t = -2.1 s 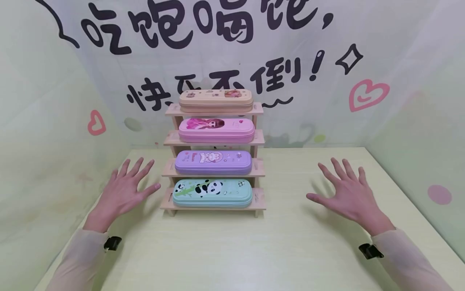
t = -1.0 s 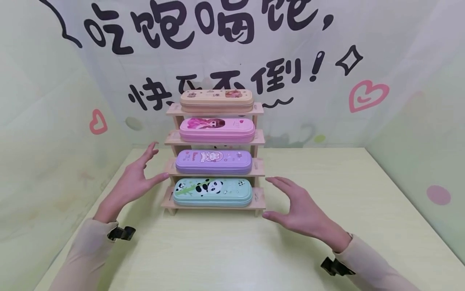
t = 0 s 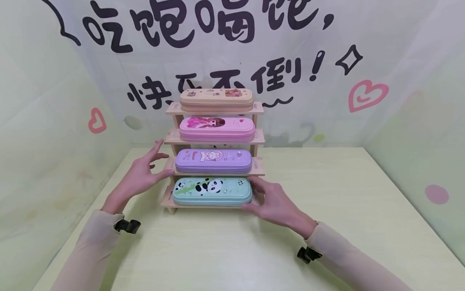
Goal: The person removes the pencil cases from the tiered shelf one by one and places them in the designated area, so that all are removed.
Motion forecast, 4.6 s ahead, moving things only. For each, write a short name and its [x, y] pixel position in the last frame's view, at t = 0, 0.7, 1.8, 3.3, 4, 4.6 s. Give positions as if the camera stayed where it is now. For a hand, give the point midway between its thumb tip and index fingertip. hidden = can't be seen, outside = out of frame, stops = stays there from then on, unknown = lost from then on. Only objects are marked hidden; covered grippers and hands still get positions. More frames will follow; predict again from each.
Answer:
mint green panda pencil case: [213, 191] [212, 190] [214, 193] [223, 196] [235, 199] [258, 200]
right hand: [243, 193] [240, 192] [241, 194] [251, 196] [264, 199] [289, 201]

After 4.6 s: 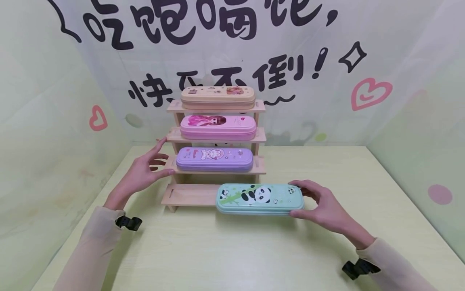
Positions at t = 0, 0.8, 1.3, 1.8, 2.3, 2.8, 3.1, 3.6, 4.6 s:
mint green panda pencil case: [259, 199] [300, 193] [313, 185] [312, 174] [312, 169] [311, 166] [311, 165] [309, 163] [306, 161]
right hand: [290, 200] [332, 196] [344, 188] [340, 176] [338, 170] [337, 165] [336, 163] [333, 161] [331, 159]

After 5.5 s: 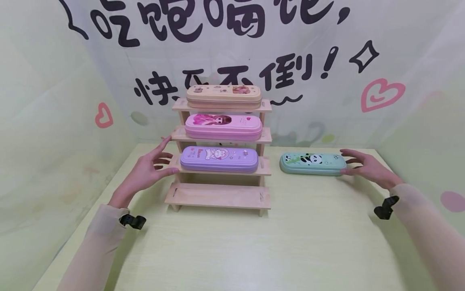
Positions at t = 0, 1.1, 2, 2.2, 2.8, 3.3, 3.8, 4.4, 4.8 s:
right hand: [343, 162] [321, 177] [271, 167] [264, 164] [252, 158] [249, 157] [247, 157] [246, 160] [248, 162]

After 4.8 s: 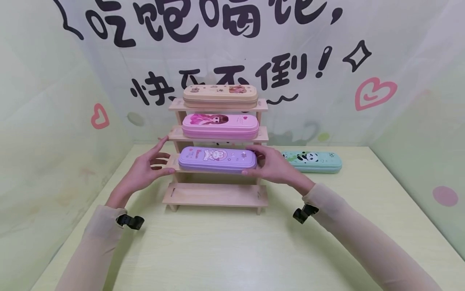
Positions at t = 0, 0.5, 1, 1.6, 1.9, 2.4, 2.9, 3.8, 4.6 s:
purple cartoon pencil case: [217, 159] [218, 159] [225, 161] [244, 165] [257, 166] [282, 167] [312, 167] [322, 180] [316, 180]
right hand: [245, 160] [245, 161] [252, 162] [272, 166] [286, 167] [312, 169] [344, 170] [352, 181] [344, 180]

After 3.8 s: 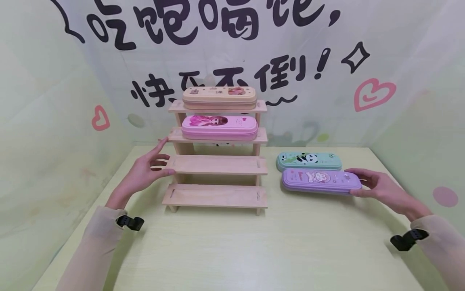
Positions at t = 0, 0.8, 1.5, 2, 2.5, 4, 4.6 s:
purple cartoon pencil case: [321, 181] [316, 181] [316, 181] [316, 181] [316, 180] [296, 181] [296, 181]
right hand: [351, 182] [344, 181] [343, 181] [343, 181] [344, 180] [306, 164] [272, 139]

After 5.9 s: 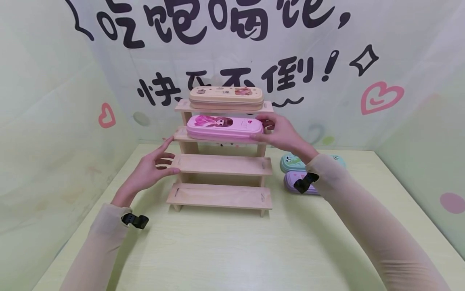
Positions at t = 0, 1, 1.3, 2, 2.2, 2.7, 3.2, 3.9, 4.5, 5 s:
pink princess pencil case: [225, 128] [225, 128] [226, 129] [230, 130] [232, 131] [238, 135] [250, 142] [278, 164] [306, 182] [331, 199]
right hand: [254, 127] [252, 129] [252, 129] [257, 130] [260, 130] [266, 134] [280, 142] [312, 166] [342, 185] [368, 201]

